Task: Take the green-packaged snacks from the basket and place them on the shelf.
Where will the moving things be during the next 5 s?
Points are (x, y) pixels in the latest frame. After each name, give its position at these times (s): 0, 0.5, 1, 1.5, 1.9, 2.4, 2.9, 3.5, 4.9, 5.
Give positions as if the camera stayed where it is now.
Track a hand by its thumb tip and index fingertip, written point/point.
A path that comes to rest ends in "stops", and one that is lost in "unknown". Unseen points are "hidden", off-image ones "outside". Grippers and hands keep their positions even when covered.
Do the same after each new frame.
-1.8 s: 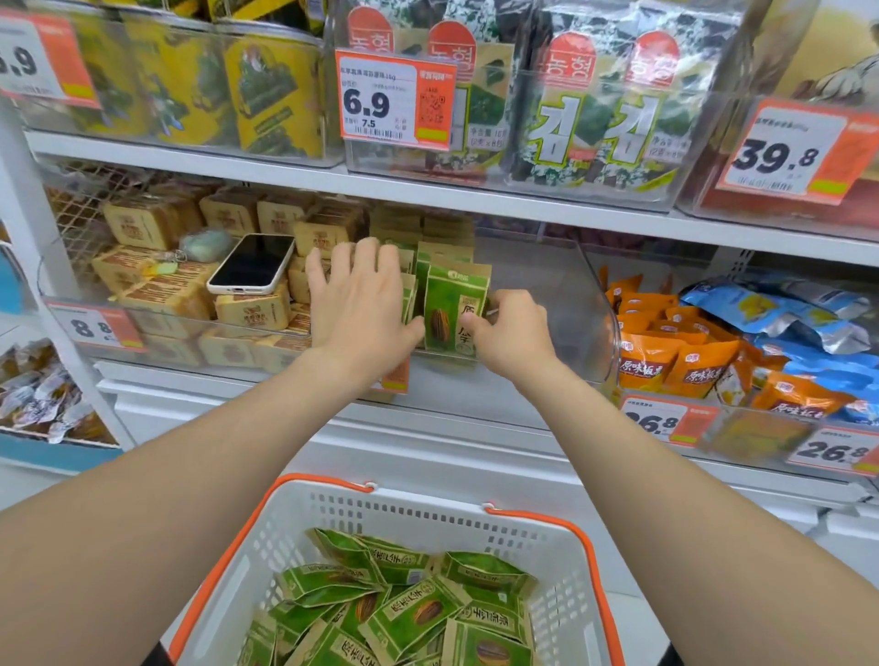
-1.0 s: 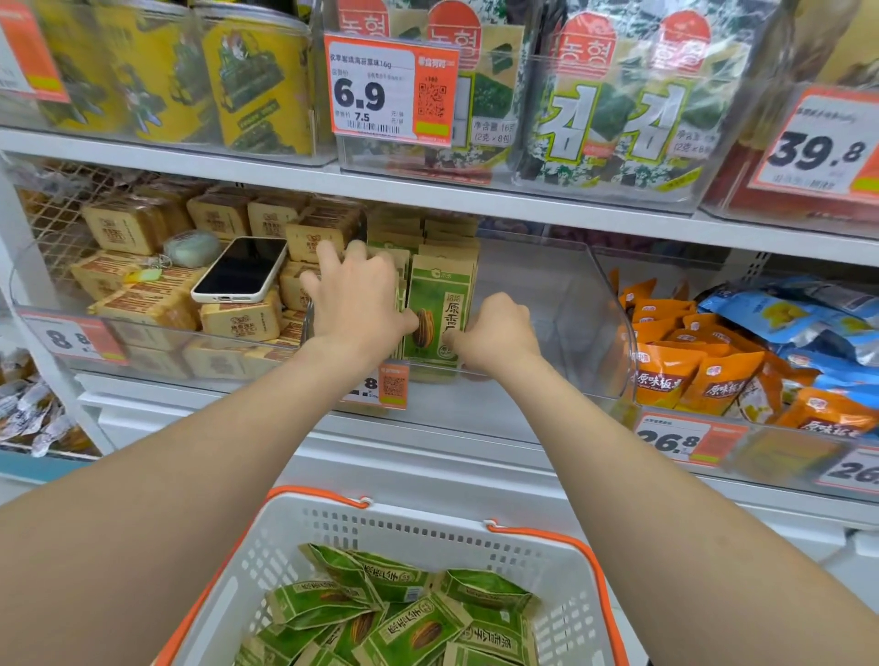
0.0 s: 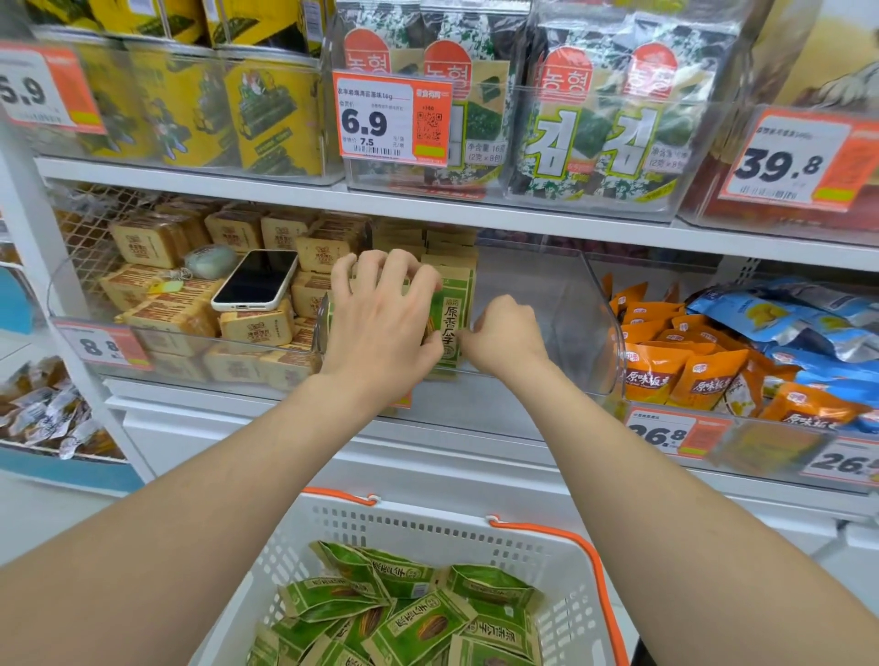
green sunflower seed packet: (336, 652) (336, 652) (336, 652) outside outside (445, 601) (434, 462) (465, 327) (450, 327) (436, 332)
left hand: (432, 332)/(424, 294) (417, 494)/(399, 489) outside outside outside (415, 637)/(441, 540) (390, 406)/(404, 443) (421, 272)/(411, 304) (416, 333)/(417, 319) (413, 356)/(416, 350)
right hand: (460, 334)/(478, 341) (466, 465)/(467, 463) (442, 663)/outside outside outside/(455, 665) (419, 606)/(437, 574) (428, 476)/(437, 449) (478, 310)/(472, 322) (469, 340)/(471, 332) (469, 361)/(463, 353)

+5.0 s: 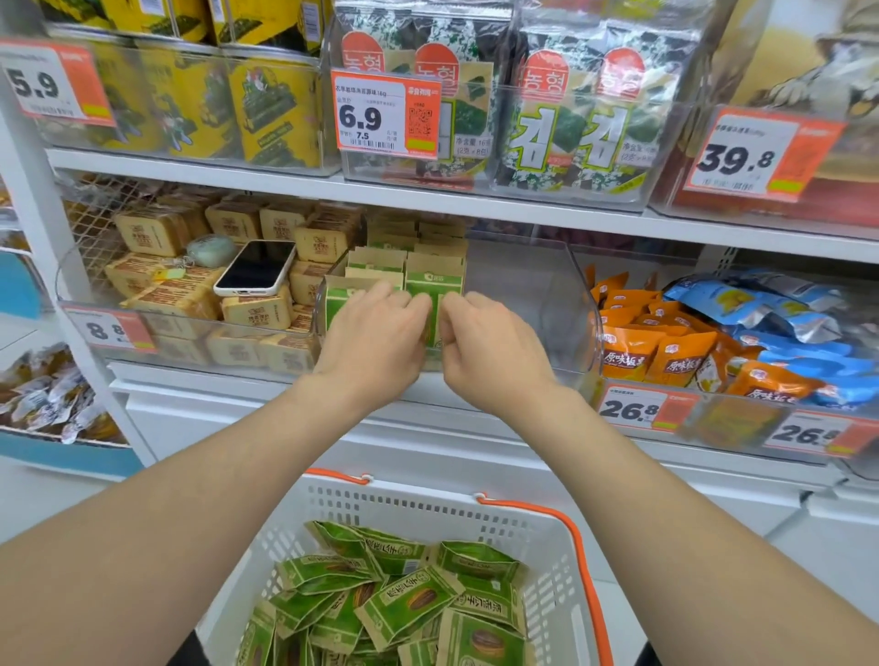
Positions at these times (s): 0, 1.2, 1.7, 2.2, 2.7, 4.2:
green sunflower seed packet: hidden hidden (395, 530) (414, 456) (431, 365) (434, 323)
left hand: (405, 337)/(408, 331) (278, 613)/(280, 615) (346, 501)/(388, 483) (408, 412)/(410, 448) (396, 307)/(410, 350) (396, 337)/(404, 315)
right hand: (457, 341)/(452, 333) (393, 588)/(388, 597) (449, 546)/(436, 523) (431, 416)/(436, 429) (448, 334)/(450, 368) (458, 314)/(470, 311)

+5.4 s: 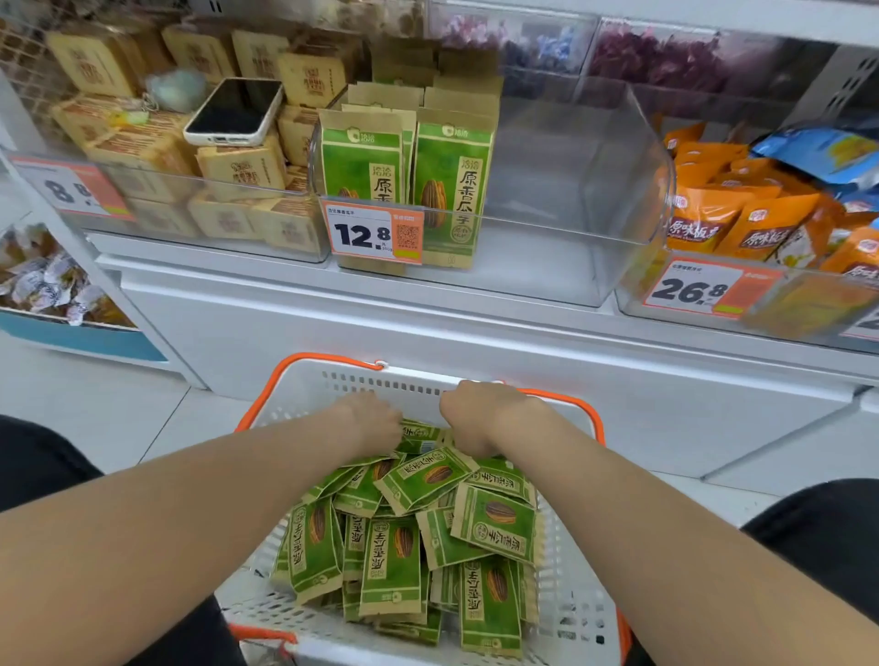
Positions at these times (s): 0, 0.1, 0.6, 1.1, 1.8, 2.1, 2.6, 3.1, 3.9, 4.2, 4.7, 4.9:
green sunflower seed packet: hidden hidden (425, 407) (432, 285) (487, 105) (483, 142) (446, 200) (446, 190) stops
green sunflower seed packet: (493, 449) (493, 449) (493, 449) (493, 449) (493, 449) (493, 449) (493, 449) (493, 449) (493, 449) (493, 449) (429, 424) (431, 421)
left hand: (381, 432)/(383, 428) (379, 409)/(385, 415) (411, 342)/(426, 351) (404, 197)/(382, 173) (401, 107)/(412, 132) (385, 196)/(376, 91) (383, 202)/(381, 111) (404, 234)/(409, 221) (409, 400)/(414, 398) (405, 404)/(407, 406) (404, 394)/(417, 385) (379, 382)/(385, 378)
right hand: (471, 420)/(469, 424) (467, 422)/(464, 422) (459, 392)/(472, 401) (454, 233)/(438, 265) (507, 130)/(503, 109) (510, 147)/(507, 134) (477, 194)/(487, 219) (465, 241)/(463, 235) (503, 452)/(488, 437) (510, 476)/(488, 454) (452, 428)/(443, 429) (444, 391)/(442, 375)

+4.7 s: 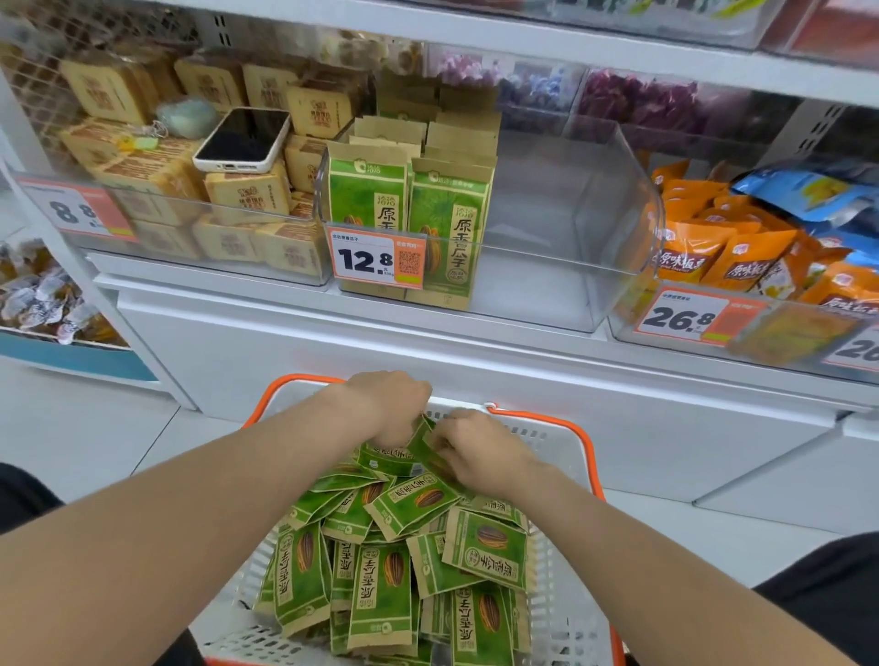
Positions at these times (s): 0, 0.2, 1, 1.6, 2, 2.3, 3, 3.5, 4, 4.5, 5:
green sunflower seed packet: (431, 448) (440, 448) (482, 295) (512, 220) (505, 91) (463, 165) (445, 206) stops
left hand: (402, 416)/(414, 406) (377, 404)/(383, 400) (422, 214)/(426, 222) (470, 184)/(483, 217) (361, 217)/(389, 125) (364, 187)/(394, 136) (384, 207)/(390, 148) (394, 180)/(395, 135) (393, 190)/(389, 174) (394, 208)/(396, 107) (396, 196)/(389, 162)
right hand: (449, 450)/(440, 451) (443, 413)/(440, 397) (485, 279)/(481, 285) (508, 220)/(497, 229) (518, 142)/(529, 101) (477, 186)/(488, 169) (414, 225)/(469, 198) (415, 222)/(436, 199) (426, 225)/(473, 162) (426, 226)/(453, 199) (418, 224)/(431, 192)

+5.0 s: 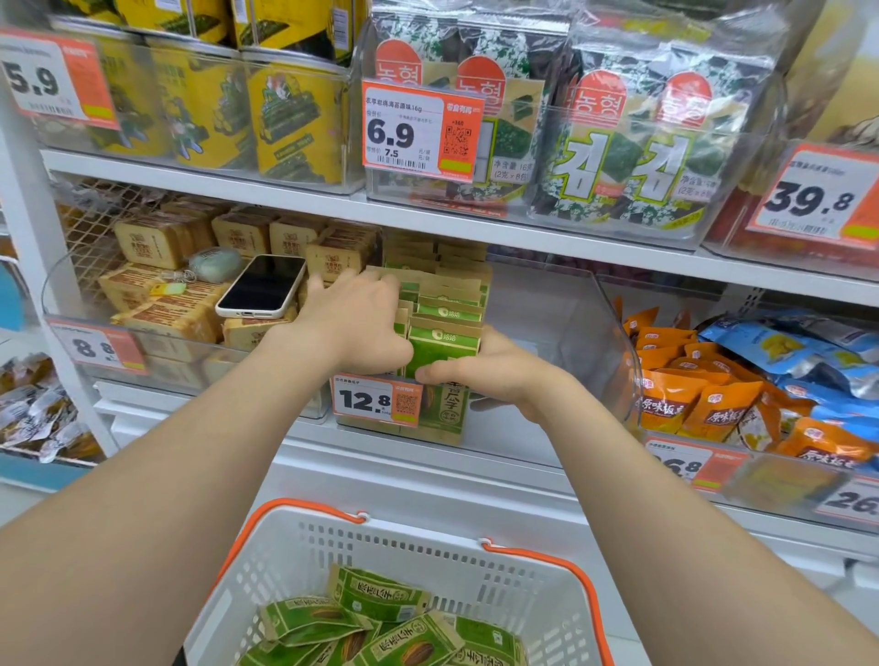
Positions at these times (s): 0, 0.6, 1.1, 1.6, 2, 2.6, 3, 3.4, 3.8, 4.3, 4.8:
green sunflower seed packet: (441, 371) (445, 369) (442, 373) (467, 418) stops
green sunflower seed packet: outside outside outside outside outside outside (481, 661) (512, 504) (559, 416) (549, 343) (537, 337)
left hand: (396, 347)/(392, 314) (393, 373)/(398, 317) (369, 361)/(404, 275) (448, 449)/(444, 436) outside outside (457, 631)/(486, 642) (455, 476)/(487, 473) (475, 344)/(456, 369) (535, 292)/(516, 323) (499, 335)/(463, 327)
right hand: (416, 373)/(428, 339) (426, 374)/(446, 340) (433, 375)/(433, 355) (482, 441)/(483, 427) outside outside (568, 643)/(551, 628) (542, 536)/(547, 539) (580, 397)/(597, 387) (559, 311)/(592, 305) (550, 330)/(558, 328)

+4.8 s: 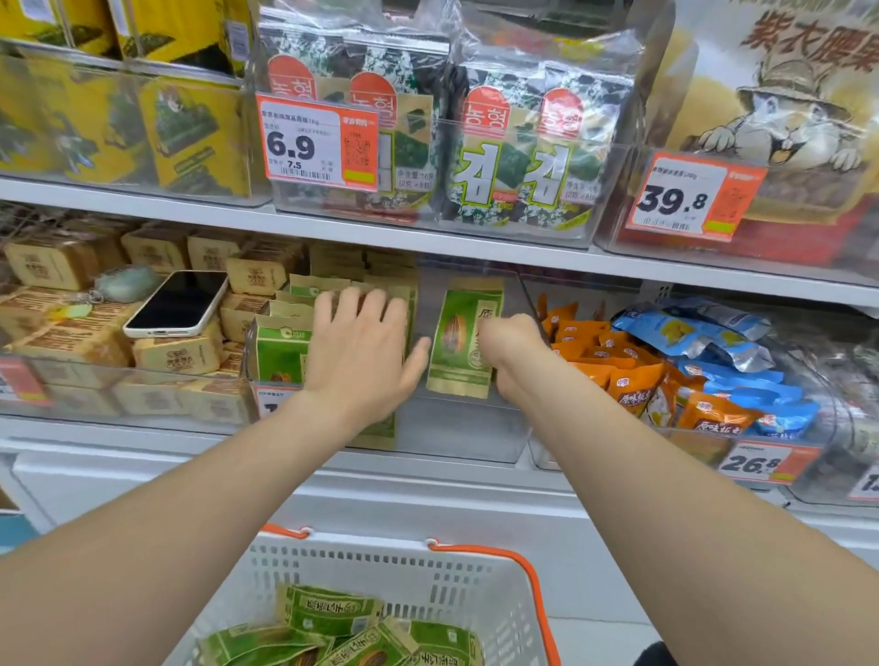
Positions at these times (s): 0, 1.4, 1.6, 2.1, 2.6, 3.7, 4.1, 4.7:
green sunflower seed packet: (466, 336) (438, 298) stops
green sunflower seed packet: outside outside outside outside outside outside (407, 588) (438, 503)
left hand: (419, 337)/(387, 331) (418, 359)/(396, 319) (428, 364)/(413, 315) (398, 559)/(384, 547) outside (397, 607)/(392, 620) (380, 498)/(402, 515) (419, 425)/(427, 421)
right hand: (474, 329)/(483, 327) (435, 325)/(441, 305) (452, 352)/(449, 333) (453, 487)/(440, 479) outside (431, 607)/(429, 624) (429, 552)/(434, 529) (458, 461)/(452, 452)

